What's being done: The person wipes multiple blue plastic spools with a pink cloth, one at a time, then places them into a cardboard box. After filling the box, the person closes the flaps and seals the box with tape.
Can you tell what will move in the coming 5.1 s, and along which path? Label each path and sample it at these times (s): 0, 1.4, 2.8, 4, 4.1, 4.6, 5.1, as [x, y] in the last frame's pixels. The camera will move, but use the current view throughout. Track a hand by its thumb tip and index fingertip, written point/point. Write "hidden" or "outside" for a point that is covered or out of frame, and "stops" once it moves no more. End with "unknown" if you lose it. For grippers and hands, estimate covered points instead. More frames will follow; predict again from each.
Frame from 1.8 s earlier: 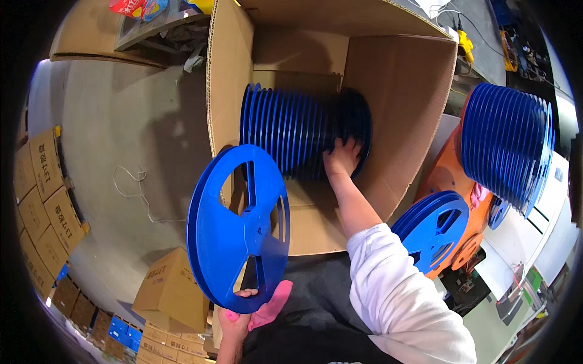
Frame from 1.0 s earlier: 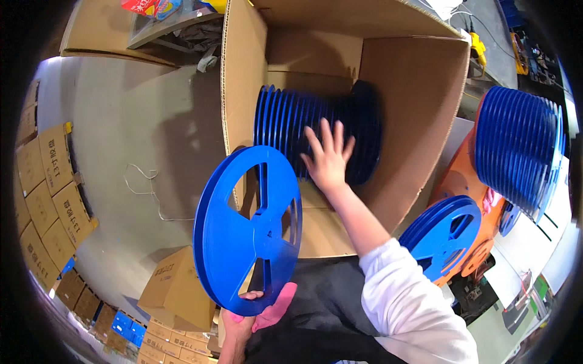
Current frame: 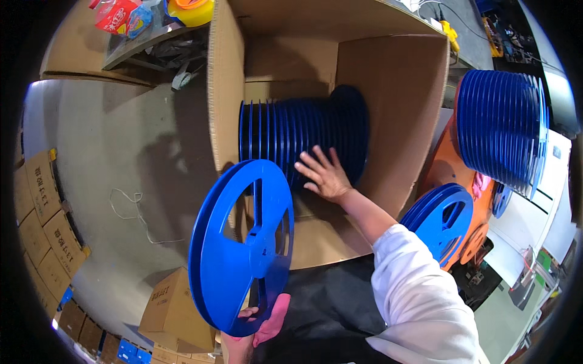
pink cloth: [272, 319] [335, 233] [306, 280] [382, 329] [395, 346] [433, 336] outside
blue plastic spool: [249, 248] [336, 122] hidden hidden hidden hidden hidden
row of blue spools: [304, 141] [401, 292] stops
blue plastic spool: [441, 229] [441, 229] [432, 237] [459, 327] [462, 324] [488, 312] [497, 301]
left hand: [255, 319]/[246, 313] [319, 214]/[317, 198] [304, 269]/[297, 252] [398, 319]/[415, 305] [388, 334]/[438, 333] [408, 351]/[437, 340] outside/[419, 353]
right hand: [305, 186]/[296, 164] [335, 284]/[352, 257] [374, 261]/[386, 246] [471, 359]/[467, 358] [474, 358]/[472, 356] [511, 337]/[509, 323] [487, 335]/[480, 324]

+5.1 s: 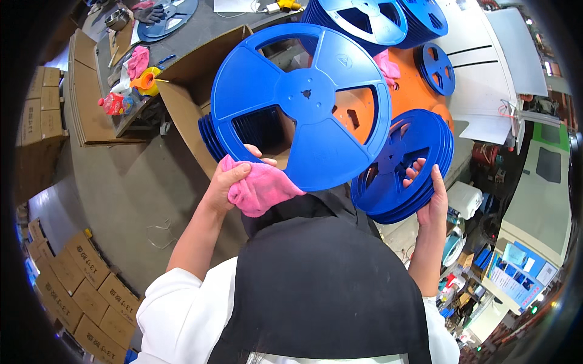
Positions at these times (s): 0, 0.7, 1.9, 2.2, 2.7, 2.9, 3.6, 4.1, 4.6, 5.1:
pink cloth: [260, 187] [261, 173] [333, 96] [337, 113] [251, 132] [254, 122] [264, 177] [252, 189] [254, 190] [250, 136]
blue plastic spool: [303, 102] [236, 105] hidden hidden hidden hidden hidden hidden hidden hidden
blue plastic spool: [397, 162] [388, 168] [360, 142] [358, 155] [356, 151] [359, 136] [356, 135] [269, 92] [254, 107] [228, 98]
blue plastic spool: hidden hidden hidden hidden hidden hidden hidden [377, 144] [371, 149] [368, 155]
left hand: [247, 166]/[256, 151] [242, 154]/[240, 147] [335, 115]/[341, 97] [341, 143]/[353, 127] [246, 135]/[257, 112] [262, 149]/[285, 135] [271, 175]/[282, 160] [229, 163]/[234, 148] [240, 170]/[239, 158] [239, 120]/[235, 116]
right hand: [437, 165]/[421, 160] [424, 184]/[411, 182] [437, 183]/[418, 185] [431, 189]/[411, 194] [431, 189]/[413, 192] [439, 173]/[421, 173] [445, 156]/[420, 142] [439, 170]/[414, 156] [433, 170]/[408, 159] [425, 174]/[400, 168]

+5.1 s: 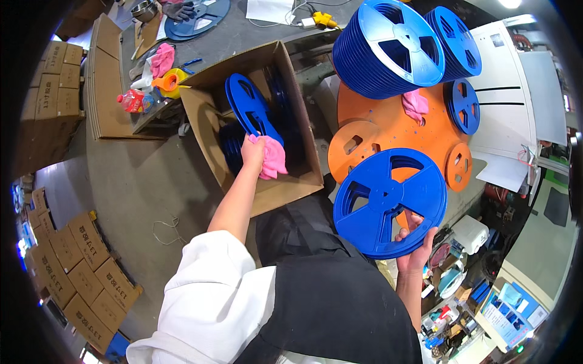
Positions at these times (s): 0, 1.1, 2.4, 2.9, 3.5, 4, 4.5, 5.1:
pink cloth: [271, 157] [391, 188] [247, 181] [270, 232] [268, 184] [280, 152] [301, 113] [355, 185]
blue plastic spool: [388, 199] [365, 191] [369, 183] [325, 163] [253, 128] [263, 106] hidden hidden
blue plastic spool: hidden hidden hidden [405, 209] [395, 198] [400, 196] [378, 174] [362, 182]
left hand: [262, 138]/[258, 133] [387, 218]/[407, 202] [285, 193]/[295, 181] [266, 216]/[274, 207] [255, 167]/[253, 160] [271, 134]/[268, 131] [302, 124]/[302, 104] [335, 197]/[361, 180]
right hand: [438, 226]/[416, 217] [442, 234]/[416, 241] [462, 197]/[429, 190] [429, 207]/[413, 210] [442, 217]/[418, 219] [440, 222]/[415, 223] [445, 219]/[422, 231] [438, 216]/[412, 232]

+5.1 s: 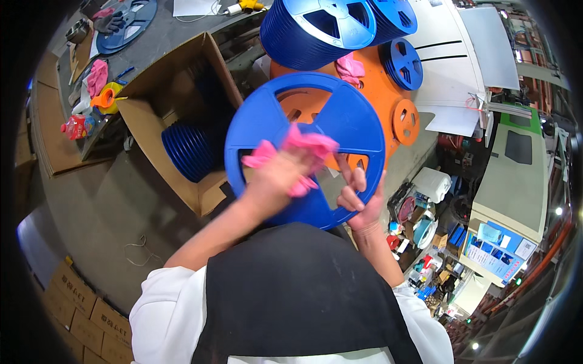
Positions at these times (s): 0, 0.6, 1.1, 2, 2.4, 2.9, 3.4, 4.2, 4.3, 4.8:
pink cloth: [299, 155] [199, 151] [199, 160] [228, 223] [227, 218] [208, 182] [218, 142] [210, 206] [216, 220] [228, 234]
blue plastic spool: [305, 150] [307, 135] [300, 145] [266, 133] [245, 133] [192, 128] [199, 102] hidden hidden hidden
blue plastic spool: [331, 15] [331, 15] [331, 15] [331, 15] [331, 15] [331, 15] [331, 15] [342, 2] [334, 4] [334, 18]
stack of blue spools: [314, 32] [314, 32] [314, 32] [314, 32] [314, 32] [314, 32] [314, 32] [326, 13] [321, 14] [323, 23]
left hand: [282, 171]/[303, 148] [210, 165]/[227, 146] [220, 183]/[235, 166] [213, 199]/[225, 192] [209, 199]/[218, 190] [192, 166]/[196, 162] [206, 124]/[206, 127] [208, 197]/[204, 193] [215, 206]/[212, 205] [232, 224]/[224, 225]
right hand: [390, 168]/[367, 188] [409, 153]/[385, 177] [393, 135]/[374, 153] [381, 164]/[359, 162] [362, 171]/[341, 173] [354, 180]/[336, 184] [362, 185]/[344, 187] [303, 52]/[314, 33] [294, 53]/[301, 45] [293, 62]/[299, 57]

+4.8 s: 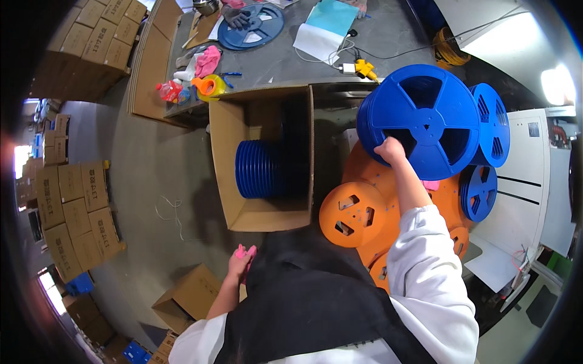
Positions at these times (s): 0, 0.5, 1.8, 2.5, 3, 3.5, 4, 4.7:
pink cloth: [243, 258] [233, 201] [354, 282] [263, 225] [249, 251] [239, 256] [247, 232] [276, 189]
blue plastic spool: [425, 125] [355, 201] [341, 272] [352, 268] [301, 206] [283, 206] [256, 170] [273, 145]
stack of blue spools: [414, 125] [380, 208] [348, 277] [358, 271] [352, 270] [356, 264] [349, 258] [357, 274]
left hand: [251, 253]/[245, 248] [232, 196]/[235, 187] [326, 297]/[346, 300] [284, 245]/[298, 246] [247, 239]/[257, 231] [231, 236]/[245, 226] [234, 207]/[239, 199] [274, 172]/[271, 168]
right hand: [374, 151]/[382, 147] [409, 240]/[401, 218] [376, 335]/[365, 319] [409, 329]/[397, 315] [391, 297]/[384, 276] [381, 295]/[375, 273] [382, 293]/[376, 275] [385, 312]/[382, 294]

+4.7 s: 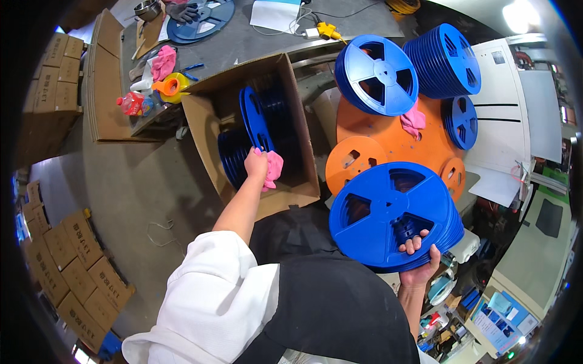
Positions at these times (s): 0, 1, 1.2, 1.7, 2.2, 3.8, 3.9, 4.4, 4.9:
pink cloth: [271, 168] [335, 177] [295, 195] [278, 206] [265, 244] [264, 160] [286, 140] [357, 203] [326, 172]
blue plastic spool: [389, 209] [401, 217] [401, 214] [385, 201] [321, 162] hidden hidden hidden hidden
blue plastic spool: hidden hidden hidden hidden [392, 210] [402, 199] [400, 198] [393, 209] [400, 200]
stack of blue spools: [397, 217] [405, 222] [402, 220] [394, 221] [398, 220] [405, 207] [402, 201] [396, 214] [403, 206]
left hand: [264, 152]/[260, 149] [333, 208]/[348, 194] [300, 194]/[317, 174] [298, 216]/[312, 206] [255, 224]/[267, 208] [266, 157]/[259, 138] [285, 143]/[281, 119] [346, 235]/[369, 226] [312, 203]/[332, 195]
right hand: [436, 244]/[424, 230] [456, 275]/[436, 268] [461, 267]/[443, 262] [461, 225]/[440, 208] [433, 230]/[418, 222] [456, 249]/[441, 243] [461, 257]/[445, 253] [456, 266]/[434, 263] [469, 247]/[450, 246]

